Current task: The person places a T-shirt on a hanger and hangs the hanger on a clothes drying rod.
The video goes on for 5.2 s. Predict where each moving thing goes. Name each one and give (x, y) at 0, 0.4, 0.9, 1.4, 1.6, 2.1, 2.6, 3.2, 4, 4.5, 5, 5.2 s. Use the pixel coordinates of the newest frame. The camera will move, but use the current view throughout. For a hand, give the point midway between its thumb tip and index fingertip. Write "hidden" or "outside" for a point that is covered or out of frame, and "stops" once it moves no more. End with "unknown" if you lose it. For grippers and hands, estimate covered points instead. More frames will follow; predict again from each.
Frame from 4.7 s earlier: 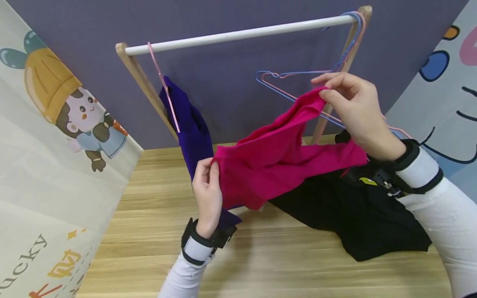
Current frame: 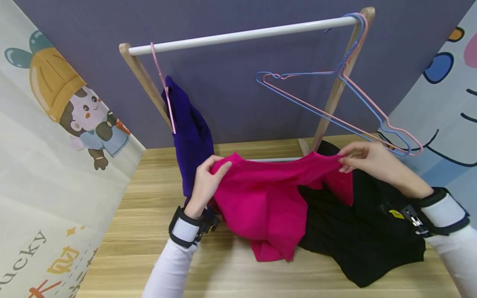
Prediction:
magenta T-shirt: (268, 199) (267, 206) (275, 212) (276, 213) (275, 214) stops
blue wire hanger: (338, 89) (338, 89) (338, 89) (332, 89) (334, 90) (329, 84) (320, 113) (344, 150) (361, 166) (360, 168) (347, 171) (341, 170)
left hand: (232, 162) (237, 179) (240, 183) (243, 193) (243, 198) (239, 197) (234, 190) (227, 185) (228, 187) (230, 190) (234, 191) (234, 188)
right hand: (343, 158) (340, 174) (370, 111) (365, 98) (358, 97) (352, 90) (347, 120) (369, 155) (392, 167) (390, 169) (374, 171) (369, 172)

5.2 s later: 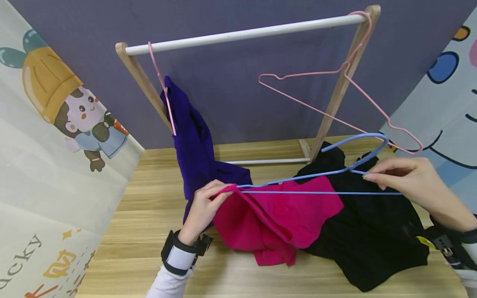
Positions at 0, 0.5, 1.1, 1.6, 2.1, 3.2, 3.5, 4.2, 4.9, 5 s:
magenta T-shirt: (274, 217) (276, 218) (275, 219) (273, 216) (269, 213) (269, 211) (267, 211) (261, 210) stops
blue wire hanger: (345, 174) (328, 178) (314, 172) (305, 168) (292, 166) (279, 165) (275, 164) (268, 158) (260, 159) (261, 159)
left hand: (235, 192) (245, 194) (251, 186) (256, 178) (267, 173) (272, 170) (268, 169) (260, 162) (250, 166) (251, 167)
right hand: (375, 175) (357, 179) (339, 175) (328, 172) (314, 172) (315, 169) (320, 182) (294, 210) (317, 207) (322, 204)

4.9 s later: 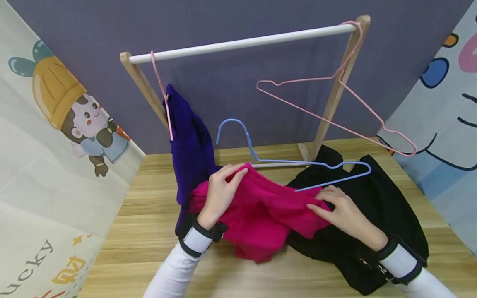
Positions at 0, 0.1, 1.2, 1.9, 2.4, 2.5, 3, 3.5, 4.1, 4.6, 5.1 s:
magenta T-shirt: (261, 211) (261, 211) (276, 208) (274, 210) (273, 214) (272, 215) (272, 217) (273, 216) (275, 216) (281, 215) (289, 211)
blue wire hanger: (258, 161) (258, 161) (256, 169) (258, 174) (265, 176) (268, 177) (274, 181) (275, 182) (277, 181) (293, 175) (308, 170)
left hand: (248, 169) (249, 169) (247, 185) (249, 187) (256, 189) (258, 190) (264, 192) (265, 192) (266, 194) (252, 198) (237, 197)
right hand: (315, 209) (319, 206) (392, 174) (351, 179) (327, 183) (321, 184) (305, 188) (311, 185) (321, 191) (337, 187) (352, 184)

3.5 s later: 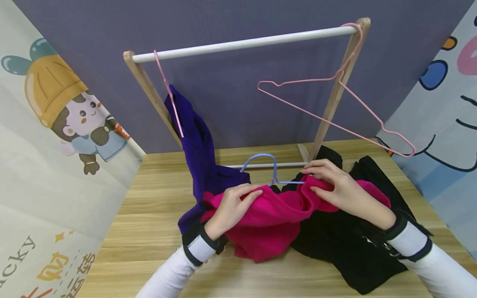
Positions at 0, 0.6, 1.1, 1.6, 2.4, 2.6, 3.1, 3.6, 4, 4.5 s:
magenta T-shirt: (274, 215) (275, 215) (282, 215) (289, 211) (294, 208) (293, 208) (290, 195) (278, 163) (258, 141) (230, 138)
blue wire hanger: (276, 181) (277, 180) (293, 175) (308, 169) (305, 169) (301, 170) (309, 141) (299, 100) (282, 73) (230, 69)
left hand: (265, 191) (267, 194) (253, 197) (237, 196) (221, 184) (216, 181) (206, 183) (210, 189) (213, 192) (215, 196)
right hand: (311, 184) (321, 190) (337, 187) (351, 184) (366, 203) (366, 204) (366, 192) (343, 167) (313, 144) (257, 135)

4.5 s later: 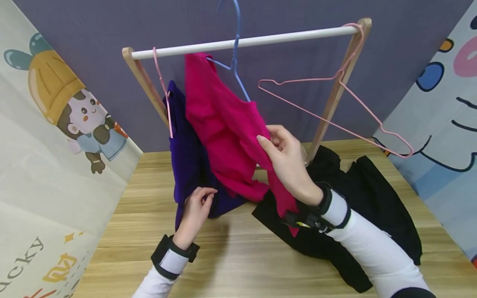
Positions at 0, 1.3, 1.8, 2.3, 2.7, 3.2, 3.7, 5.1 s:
magenta T-shirt: (233, 137) (217, 140) (217, 140) (216, 144) (218, 145) (224, 149) stops
blue wire hanger: (234, 68) (220, 81) (223, 85) (212, 86) (208, 86) stops
left hand: (216, 194) (224, 208) (222, 210) (224, 213) (224, 222) (241, 227) (241, 210) (247, 210)
right hand: (260, 134) (230, 137) (229, 141) (221, 142) (213, 147) (213, 166) (238, 183) (342, 234)

